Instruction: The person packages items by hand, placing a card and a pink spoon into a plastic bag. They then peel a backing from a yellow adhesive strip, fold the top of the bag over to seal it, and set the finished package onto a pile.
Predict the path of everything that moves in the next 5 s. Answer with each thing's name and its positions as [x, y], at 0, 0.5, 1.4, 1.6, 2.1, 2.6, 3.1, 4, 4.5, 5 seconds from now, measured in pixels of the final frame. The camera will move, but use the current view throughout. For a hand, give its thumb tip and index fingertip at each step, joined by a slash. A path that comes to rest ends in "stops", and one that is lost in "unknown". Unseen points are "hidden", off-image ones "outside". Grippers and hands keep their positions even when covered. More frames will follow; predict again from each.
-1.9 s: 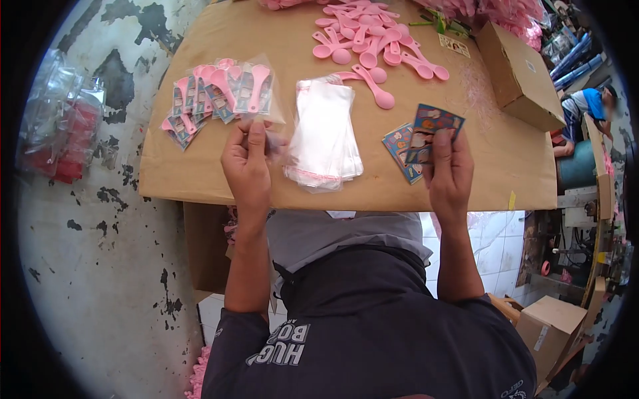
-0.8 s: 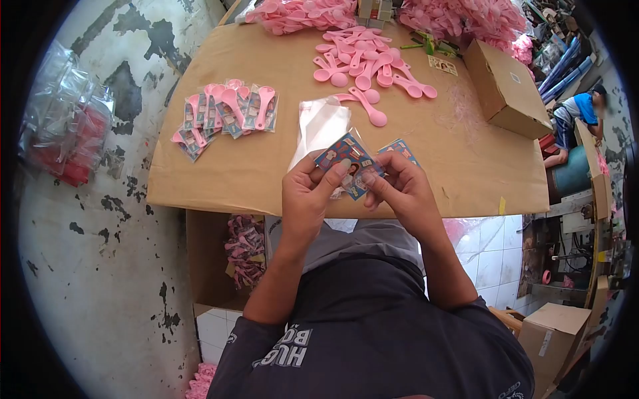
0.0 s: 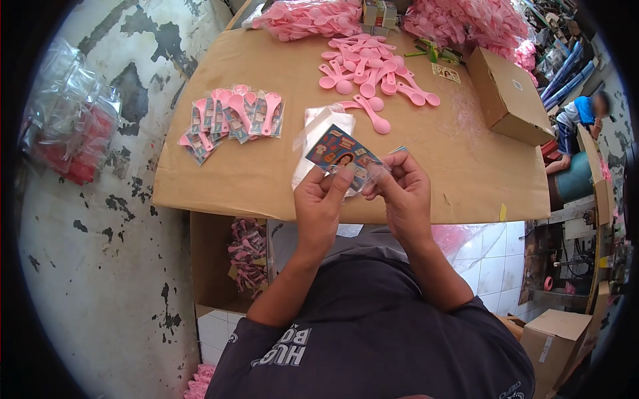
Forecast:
blue picture card: [342, 157] [343, 173] [327, 191] [328, 190] [329, 194] [319, 190] [272, 184] [247, 179] [297, 180] [321, 183]
clear plastic bag: [334, 153] [335, 169] [340, 196] [340, 197] [337, 199] [324, 195] [279, 188] [258, 181] [312, 187] [324, 189]
pink plastic spoon: [372, 114] [372, 114] [372, 114] [372, 114] [372, 114] [372, 114] [371, 112] [361, 180] [310, 188] [316, 177]
left hand: [347, 168]/[348, 152] [355, 178]/[341, 143] [335, 174]/[340, 143] [336, 174]/[341, 144] [336, 187]/[337, 144] [318, 169]/[329, 146] [257, 161]/[269, 147] [218, 181]/[231, 148] [260, 175]/[281, 144] [307, 160]/[327, 146]
right hand: [375, 165]/[378, 161] [372, 176]/[367, 166] [344, 189]/[362, 187] [347, 186]/[360, 183] [337, 195]/[349, 176] [340, 198]/[358, 172] [363, 115]/[364, 104] [390, 168]/[394, 162] [351, 199]/[350, 197] [344, 205]/[359, 177]

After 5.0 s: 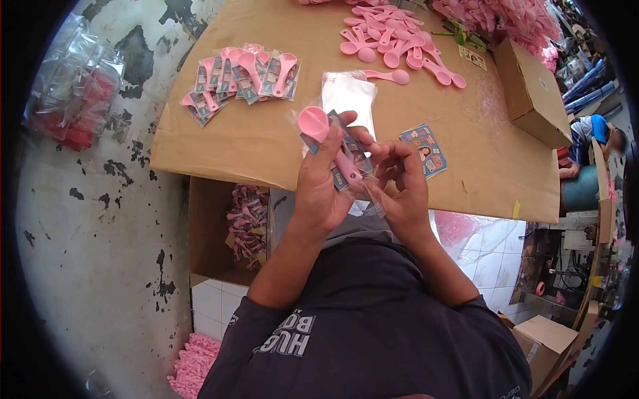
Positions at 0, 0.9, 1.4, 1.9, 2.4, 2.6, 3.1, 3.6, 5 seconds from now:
blue picture card: [337, 153] [362, 165] [375, 172] [380, 193] [378, 194] [371, 182] [373, 178] [378, 191] [440, 310]
clear plastic bag: [340, 160] [365, 182] [379, 158] [384, 177] [384, 178] [372, 176] [373, 176] [378, 191] [440, 310]
pink plastic spoon: [330, 146] [359, 154] [372, 174] hidden hidden hidden hidden [379, 209] [417, 284]
left hand: [325, 125]/[349, 112] [356, 126]/[393, 126] [381, 152]/[381, 125] [391, 169]/[384, 124] [387, 177]/[386, 140] [372, 161]/[371, 146] [366, 152]/[371, 138] [356, 160]/[362, 155] [430, 301]/[413, 284]
right hand: [361, 180]/[380, 150] [384, 172]/[367, 162] [388, 161]/[393, 132] [402, 138]/[402, 122] [442, 122]/[446, 113] [486, 122]/[489, 124] [403, 155]/[397, 149] [414, 164]/[402, 163] [423, 153]/[431, 126]

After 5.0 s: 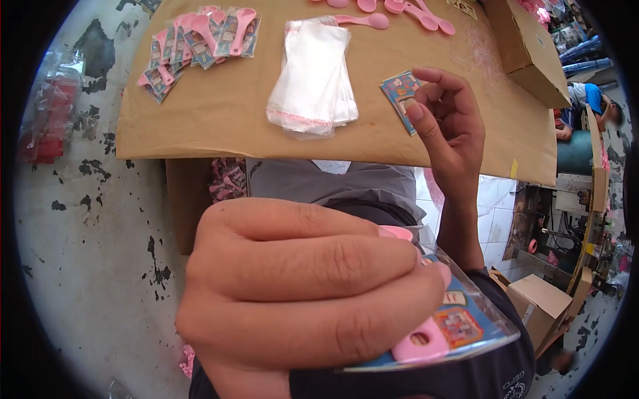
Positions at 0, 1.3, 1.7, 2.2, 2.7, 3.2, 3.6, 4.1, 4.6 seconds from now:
blue picture card: [439, 314] [200, 51] [239, 27] stops
clear plastic bag: [439, 314] [200, 51] [239, 25] stops
pink plastic spoon: [409, 294] [192, 45] [236, 23] stops
blue picture card: [402, 98] [402, 98] [402, 98] [413, 95] [444, 87] [306, 93] [364, 44] [352, 84] [329, 83]
clear plastic bag: hidden hidden [313, 72] [307, 71] [293, 69] [260, 64] [238, 46] [257, 75] [288, 76]
left hand: [427, 321]/[404, 300] [183, 54]/[181, 32] [249, 61]/[246, 39] [292, 70]/[280, 77] [276, 66]/[274, 68] [261, 63]/[264, 70] [245, 54]/[254, 49] [294, 70]/[302, 54] [324, 89]/[327, 75]
right hand: [411, 104]/[419, 71] [523, 72]/[537, 60] [460, 93]/[464, 115] [407, 103]/[433, 97] [455, 81]/[447, 88] [327, 95]/[332, 96] [372, 81]/[368, 79] [370, 98]/[362, 96] [369, 102]/[371, 95]

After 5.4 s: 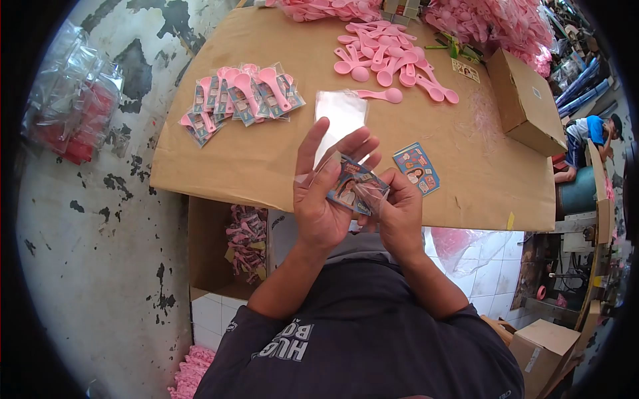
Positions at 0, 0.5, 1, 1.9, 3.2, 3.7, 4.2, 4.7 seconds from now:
blue picture card: [352, 186] [335, 189] [337, 176] [274, 176] [252, 163] [305, 166] [325, 178] [329, 189]
clear plastic bag: [344, 187] [343, 195] [344, 186] [272, 185] [264, 166] [315, 172] [330, 182] [334, 207]
pink plastic spoon: [379, 95] [379, 95] [379, 95] [379, 95] [371, 177] [322, 177] [319, 168] [326, 178]
left hand: [333, 159]/[320, 115] [319, 159]/[319, 118] [343, 163]/[355, 130] [238, 149]/[259, 128] [209, 160]/[228, 132] [261, 148]/[292, 126] [308, 150]/[329, 135] [318, 152]/[347, 143]
right hand: [364, 183]/[369, 190] [358, 185]/[361, 187] [354, 186]/[379, 159] [330, 193]/[330, 186] [401, 163]/[400, 155] [367, 192]/[362, 180] [352, 197]/[371, 163] [361, 190]/[334, 184]

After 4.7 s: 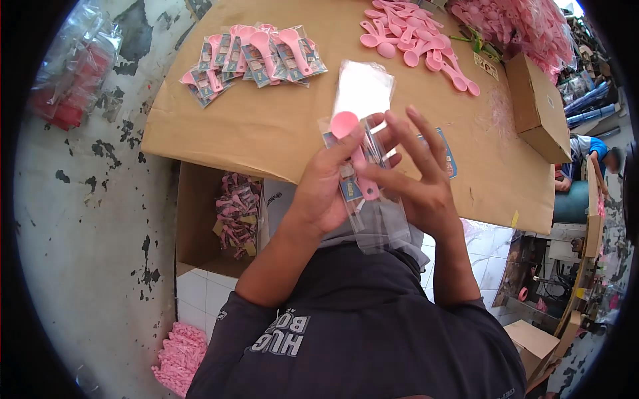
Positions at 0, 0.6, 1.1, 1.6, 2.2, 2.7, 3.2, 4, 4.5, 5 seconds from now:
blue picture card: [356, 165] [385, 178] [380, 197] [381, 198] [376, 184] [383, 192] [388, 192] [296, 56] stops
clear plastic bag: [363, 185] [390, 159] [387, 180] [384, 191] [378, 181] [384, 188] [389, 188] [295, 53] stops
pink plastic spoon: [354, 152] [397, 147] hidden hidden [387, 157] [389, 163] [392, 164] [292, 51] stops
blue picture card: [442, 153] [442, 153] [442, 153] [442, 153] [442, 153] [442, 153] [442, 153] [442, 153] [448, 155] [488, 143]
clear plastic bag: hidden hidden hidden hidden hidden hidden hidden [370, 114] [375, 108] [347, 89]
left hand: [352, 121]/[380, 116] [401, 143]/[405, 128] [394, 174]/[391, 126] [401, 174]/[397, 145] [382, 157]/[385, 144] [372, 158]/[380, 151] [387, 173]/[383, 153] [308, 83]/[308, 56] [347, 106]/[333, 113] [340, 101]/[336, 101]
right hand: [390, 169]/[367, 158] [404, 163]/[431, 114] [414, 138]/[417, 119] [477, 124]/[479, 118] [414, 156]/[410, 150] [424, 167]/[416, 163] [420, 177]/[423, 167] [447, 144]/[462, 139] [441, 151]/[454, 155] [480, 133]/[468, 143]

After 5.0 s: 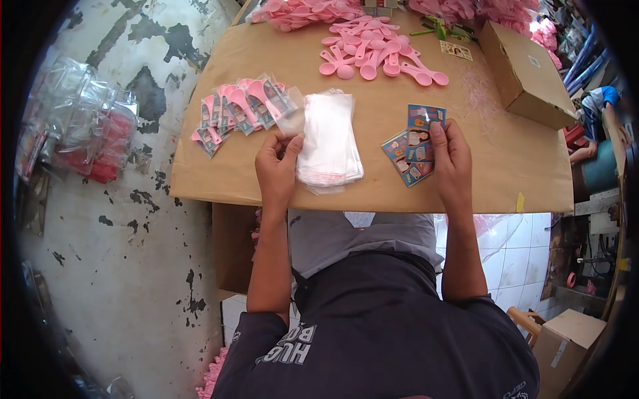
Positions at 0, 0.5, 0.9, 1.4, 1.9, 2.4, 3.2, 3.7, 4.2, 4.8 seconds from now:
blue picture card: [425, 131] [323, 144] [318, 122] [314, 119] [327, 108] [317, 121] [297, 130] [293, 133] [256, 131] [269, 146]
clear plastic bag: [292, 125] [249, 137] [250, 119] [275, 123] [324, 106] [311, 116] [309, 137] [302, 139] [272, 137] [273, 147]
left hand: [300, 133]/[301, 133] [256, 134]/[258, 131] [257, 122]/[262, 115] [296, 121]/[300, 114] [332, 120]/[333, 113] [307, 116]/[294, 88] [313, 115]/[321, 97] [296, 115]/[309, 98] [282, 115]/[295, 106] [260, 126]/[272, 120]
right hand: [433, 123]/[427, 137] [339, 138]/[343, 147] [342, 128]/[345, 132] [343, 121]/[342, 125] [356, 117]/[360, 112] [343, 127]/[345, 129] [327, 145]/[335, 133] [325, 152]/[338, 130] [308, 143]/[314, 108] [376, 63]/[373, 58]

